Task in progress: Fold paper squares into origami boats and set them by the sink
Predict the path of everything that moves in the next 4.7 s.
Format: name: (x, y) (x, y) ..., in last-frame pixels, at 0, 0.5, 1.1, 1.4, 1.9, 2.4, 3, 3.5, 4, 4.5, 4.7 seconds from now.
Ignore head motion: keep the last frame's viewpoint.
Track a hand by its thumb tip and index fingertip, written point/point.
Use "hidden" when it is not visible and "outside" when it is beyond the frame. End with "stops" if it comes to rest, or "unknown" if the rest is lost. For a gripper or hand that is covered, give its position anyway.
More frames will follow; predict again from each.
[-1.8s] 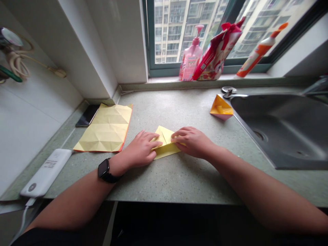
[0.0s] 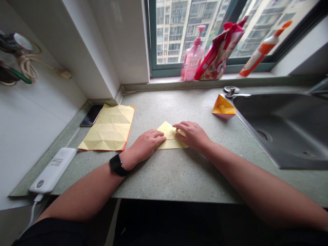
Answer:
left hand: (160, 142)/(167, 141) (161, 146)/(169, 141) (161, 146)/(168, 143) (161, 146)/(168, 142) (161, 147)/(167, 143) (153, 145)/(156, 145) (150, 138)/(146, 139) (166, 151)/(167, 143) (154, 142)/(152, 145) (149, 152)/(150, 144) (148, 151)/(151, 146)
right hand: (177, 133)/(172, 128) (174, 143)/(168, 144) (183, 141)/(184, 147) (192, 141)/(199, 149) (172, 143)/(167, 142) (172, 145)/(168, 145) (171, 146)/(168, 145) (173, 144)/(170, 146) (186, 141)/(190, 147) (184, 130)/(180, 131) (177, 141)/(172, 141)

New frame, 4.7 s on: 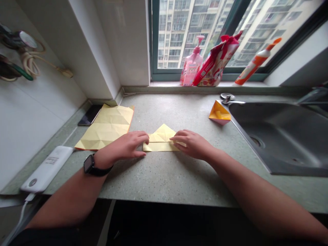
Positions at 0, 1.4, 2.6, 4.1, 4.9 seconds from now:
folded yellow origami paper: (164, 139) (161, 130) (165, 136) stops
left hand: (146, 153)/(148, 147) (142, 131)/(143, 123) (150, 149)/(154, 151) (145, 137)/(148, 133) (160, 153)/(165, 146)
right hand: (174, 144)/(170, 143) (176, 136)/(173, 136) (180, 137)/(174, 135) (182, 138)/(175, 132) (182, 136)/(175, 131)

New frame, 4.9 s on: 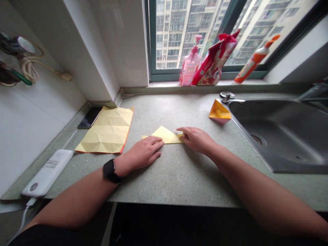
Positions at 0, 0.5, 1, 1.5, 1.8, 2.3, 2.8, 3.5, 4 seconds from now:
left hand: (161, 154)/(166, 146) (161, 154)/(166, 145) (161, 154)/(166, 146) (160, 154)/(165, 147) (161, 154)/(165, 147) (162, 154)/(167, 146) (157, 150)/(158, 147) (152, 143)/(156, 139) (162, 154)/(166, 146)
right hand: (182, 137)/(176, 132) (172, 148)/(166, 147) (171, 148)/(166, 147) (185, 147)/(183, 150) (190, 140)/(194, 147) (170, 148)/(165, 146) stops

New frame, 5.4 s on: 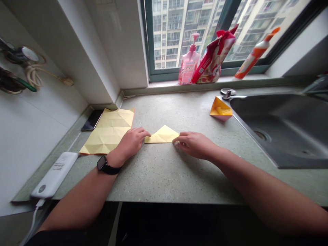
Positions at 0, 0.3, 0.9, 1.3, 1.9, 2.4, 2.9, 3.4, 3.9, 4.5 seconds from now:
folded yellow origami paper: (164, 135) (161, 131) (153, 138) (158, 138) stops
left hand: (143, 138)/(150, 138) (146, 140)/(148, 142) (166, 149)/(164, 150) (162, 146)/(161, 149) (165, 149)/(169, 151) (166, 149)/(169, 152) (165, 150)/(174, 150) stops
right hand: (178, 145)/(174, 146) (177, 142)/(171, 136) (169, 150)/(168, 150) (174, 145)/(172, 148) (179, 142)/(177, 145) (175, 140)/(176, 143) (175, 140)/(176, 142) (170, 144)/(168, 136) (173, 144)/(170, 130) (178, 140)/(173, 127)

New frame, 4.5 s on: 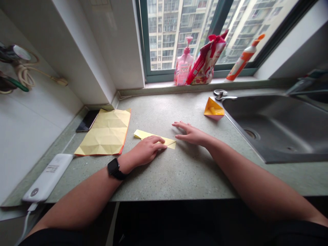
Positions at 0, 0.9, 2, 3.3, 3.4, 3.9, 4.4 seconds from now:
left hand: (161, 149)/(168, 150) (163, 150)/(168, 151) (154, 147)/(152, 139) (157, 144)/(157, 145) (157, 144)/(157, 144) (155, 148)/(156, 148) (153, 150)/(156, 148)
right hand: (175, 139)/(169, 127) (168, 144)/(165, 130) (168, 142)/(161, 143) (166, 147)/(157, 144) (166, 149)/(157, 145) (165, 150)/(158, 147) (164, 151)/(158, 148)

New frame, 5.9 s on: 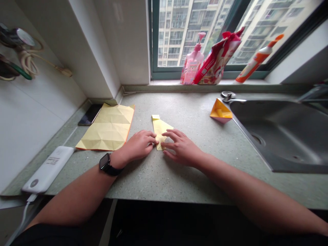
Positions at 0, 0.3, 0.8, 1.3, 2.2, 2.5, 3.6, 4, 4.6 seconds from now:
folded yellow origami paper: (161, 131) (161, 131) (165, 134) (167, 135) (171, 138) (170, 136) (165, 128) (166, 122) (165, 127)
left hand: (152, 145)/(158, 146) (152, 145)/(158, 147) (155, 148)/(160, 148) (158, 150)/(164, 146) (159, 158)/(162, 154) (161, 164)/(162, 148) (152, 131)/(148, 132) (145, 127)/(138, 111) (164, 152)/(170, 137)
right hand: (164, 151)/(160, 148) (161, 158)/(156, 154) (180, 137)/(172, 126) (179, 137)/(171, 125) (181, 131)/(177, 123) (181, 133)/(177, 122) (180, 130)/(179, 131) (176, 133)/(174, 122) (176, 131)/(169, 123)

